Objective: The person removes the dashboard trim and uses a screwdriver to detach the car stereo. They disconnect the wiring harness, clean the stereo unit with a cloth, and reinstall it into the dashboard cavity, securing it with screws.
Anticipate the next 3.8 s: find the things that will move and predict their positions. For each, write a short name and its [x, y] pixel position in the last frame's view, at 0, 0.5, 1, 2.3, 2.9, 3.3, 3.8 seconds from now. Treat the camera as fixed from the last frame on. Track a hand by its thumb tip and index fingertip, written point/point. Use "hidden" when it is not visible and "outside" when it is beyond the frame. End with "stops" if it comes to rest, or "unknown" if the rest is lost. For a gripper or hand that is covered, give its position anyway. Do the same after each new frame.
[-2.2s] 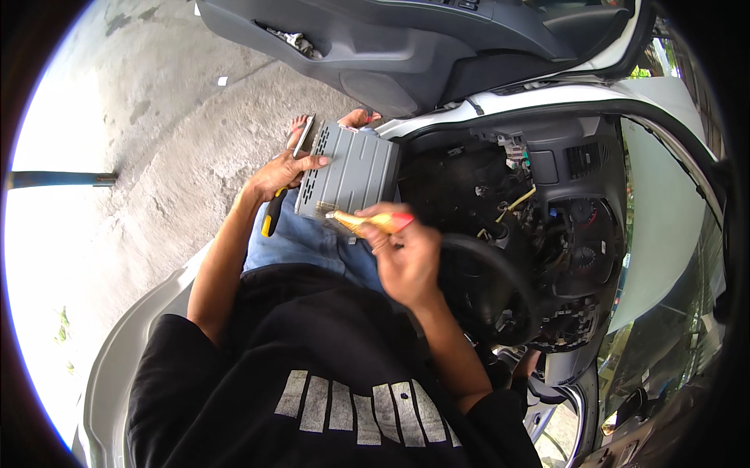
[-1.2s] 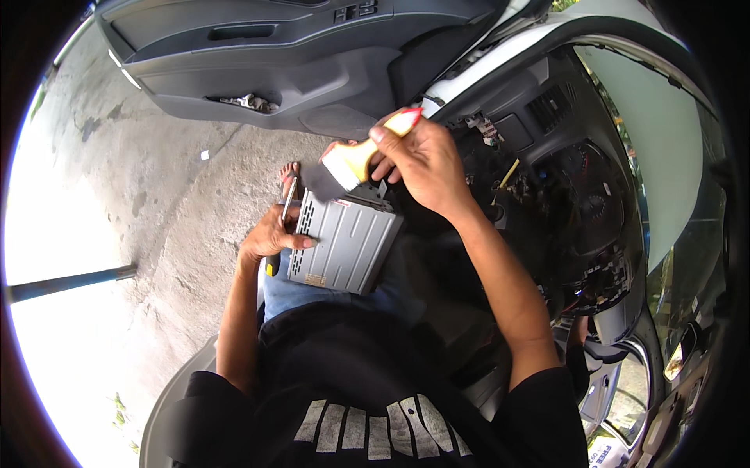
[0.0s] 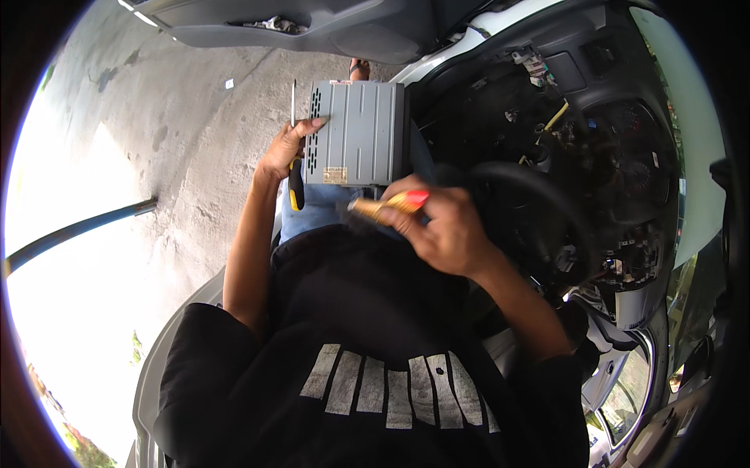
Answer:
gray metal car stereo: [356, 132] [239, 110] [189, 131] [286, 127] [330, 134] [325, 126] [293, 135]
yellow paintbrush with red tip: [381, 207] [338, 238] [316, 185] hidden hidden hidden hidden
yellow and black screwdriver: [294, 152] [218, 174] [194, 191] [256, 175] hidden hidden hidden
left hand: [316, 119]/[325, 125] [192, 137]/[211, 120] [154, 172]/[163, 151] [229, 141]/[251, 125] [267, 157]/[265, 121] [280, 132]/[304, 121] [237, 141]/[267, 120]
right hand: [395, 204]/[397, 192] [361, 208]/[364, 214] [348, 178]/[354, 187] [413, 176]/[422, 163] [448, 275]/[436, 277] [441, 285]/[423, 282] [440, 288]/[422, 287]

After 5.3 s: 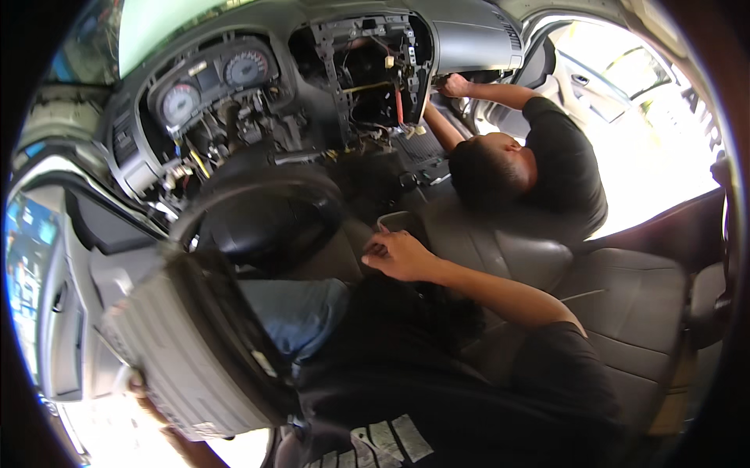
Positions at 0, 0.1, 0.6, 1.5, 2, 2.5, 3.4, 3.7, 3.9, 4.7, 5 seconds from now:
gray metal car stereo: [199, 349] [231, 349] [278, 313] [404, 179] [451, 156] [486, 190] [404, 154] [399, 160] [405, 168] [412, 158] [407, 130]
yellow and black screwdriver: hidden [147, 351] [213, 355] [293, 364] [290, 362] [305, 314] hidden hidden hidden hidden hidden
cable bundle with white connector: [389, 62] [389, 62] [389, 62] [389, 62] [389, 62] [389, 62] [389, 62] [389, 62] [389, 62] [394, 57] [397, 43]
left hand: [136, 368]/[142, 335] [161, 366]/[176, 328] [206, 315]/[222, 291] [316, 357]/[295, 348] [289, 357]/[274, 338] [375, 154]/[367, 153] [376, 181]/[361, 168] [360, 197]/[365, 172] [368, 208]/[368, 173] [383, 195]/[371, 156] [398, 163]/[373, 137]
right hand: [359, 265]/[366, 254] [342, 288]/[331, 271] [318, 278]/[294, 276] [461, 150]/[449, 138] [515, 144]/[506, 130] [530, 192]/[503, 179] [439, 173]/[433, 165] [515, 131]/[495, 138] [435, 93]/[435, 94] [394, 73]/[398, 83] [396, 57]/[395, 64]

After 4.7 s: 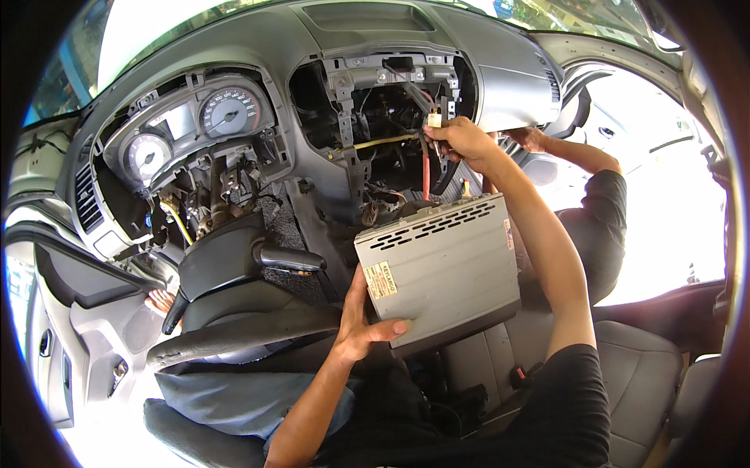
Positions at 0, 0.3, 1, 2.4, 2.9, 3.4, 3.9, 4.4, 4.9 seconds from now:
gray metal car stereo: [441, 273] [438, 232] [430, 217] [428, 217] [440, 201] [437, 196] [432, 190] [425, 216] [426, 219]
cable bundle with white connector: [434, 121] [440, 101] [432, 121] [431, 123] hidden hidden hidden [437, 122] [440, 123]
left hand: [403, 329]/[388, 254] [425, 285]/[392, 229] [431, 260]/[387, 219] [432, 258]/[391, 231] [450, 247]/[399, 219] [436, 214]/[398, 210] [436, 237]/[392, 217] [424, 251]/[390, 226] [425, 255]/[388, 227]
right hand: [423, 130]/[426, 142] [429, 109]/[426, 117] [434, 130]/[428, 133] [443, 141]/[437, 148] [476, 141]/[464, 137] [407, 146]/[399, 143] [425, 144]/[418, 144] [433, 140]/[433, 144] [444, 149]/[436, 154]

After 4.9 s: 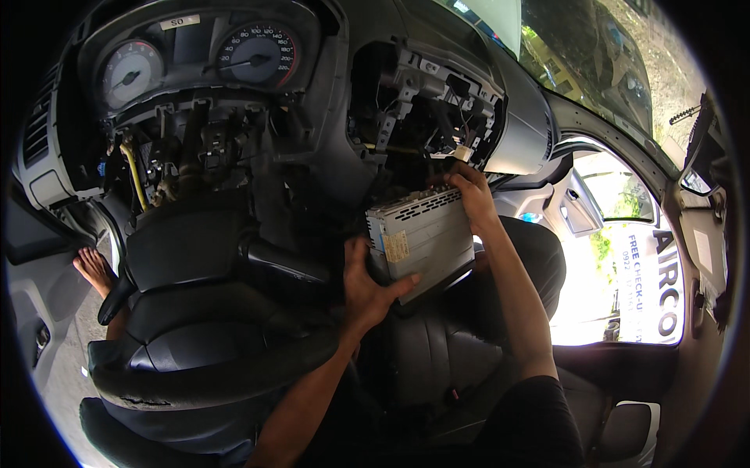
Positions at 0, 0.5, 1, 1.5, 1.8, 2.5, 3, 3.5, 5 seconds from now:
gray metal car stereo: [422, 243] [432, 241] [446, 245] [439, 244] [441, 243] [442, 242] [435, 247] [431, 251] [435, 243]
wiring harness with beige connector: hidden hidden hidden hidden [397, 175] [410, 144] hidden hidden [447, 172]
left hand: [415, 279]/[378, 240] [427, 281]/[388, 238] [455, 274]/[407, 242] [445, 274]/[405, 240] [441, 278]/[404, 243] [443, 277]/[406, 242] [431, 277]/[398, 236] stops
right hand: [451, 177]/[441, 179] [462, 177]/[451, 184] [445, 179]/[445, 171] [378, 193]/[376, 191] [394, 187]/[393, 180] [401, 143]/[407, 138] [375, 196]/[377, 191] [366, 209]/[366, 198] [440, 189]/[444, 154]

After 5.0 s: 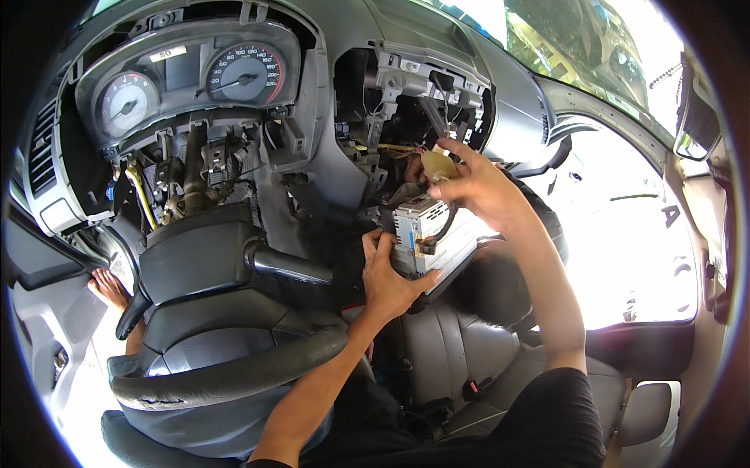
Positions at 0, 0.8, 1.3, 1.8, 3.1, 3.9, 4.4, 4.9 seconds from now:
gray metal car stereo: [436, 238] [436, 234] [433, 236] [431, 239] [426, 231] [436, 212] [446, 213] [445, 201]
wiring harness with beige connector: [438, 166] [422, 179] [396, 128] [395, 129] [393, 126] [389, 114] stops
left hand: [435, 272]/[399, 233] [432, 272]/[396, 239] [435, 276]/[397, 241] [434, 276]/[398, 242] [429, 269]/[392, 237] [427, 243]/[401, 220] [431, 221]/[414, 201] [418, 175]/[385, 161]
right hand: [433, 183]/[436, 149] [460, 261]/[461, 249] [426, 194]/[421, 185] [426, 198]/[421, 190] [387, 202]/[398, 199] [450, 257]/[466, 192] [461, 273]/[466, 226] [459, 234]/[467, 198]

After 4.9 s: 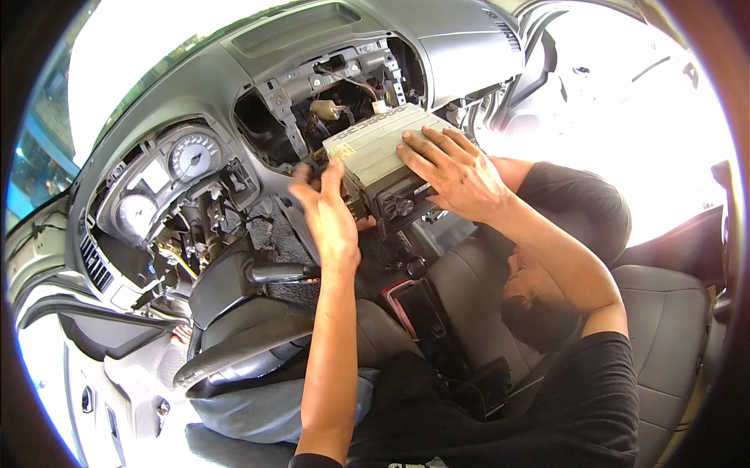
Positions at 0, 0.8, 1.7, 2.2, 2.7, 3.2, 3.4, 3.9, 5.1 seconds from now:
gray metal car stereo: [389, 164] [367, 147] [347, 115] [344, 119] [346, 123] [348, 127] [348, 127] [348, 127] hidden
yellow and black screwdriver: hidden [327, 458] [327, 458] [327, 458] [327, 458] [327, 458] [326, 463] [366, 420] [336, 359]
wiring harness with beige connector: [325, 110] [308, 60] [288, 84] hidden hidden hidden hidden hidden hidden
left hand: [331, 159]/[317, 158] [323, 57]/[322, 50] [305, 91]/[303, 72] [291, 137]/[274, 130] [290, 166]/[270, 142] [259, 444]/[249, 435] [291, 450]/[288, 442] [322, 446]/[322, 433] [324, 442]/[332, 431]
right hand: [429, 186]/[404, 150] [405, 165]/[380, 116] [362, 119]/[338, 86] [356, 104]/[344, 72] [360, 105]/[355, 64] [306, 295]/[297, 289] [319, 434]/[314, 435] [363, 432]/[355, 421] [315, 385]/[333, 373]

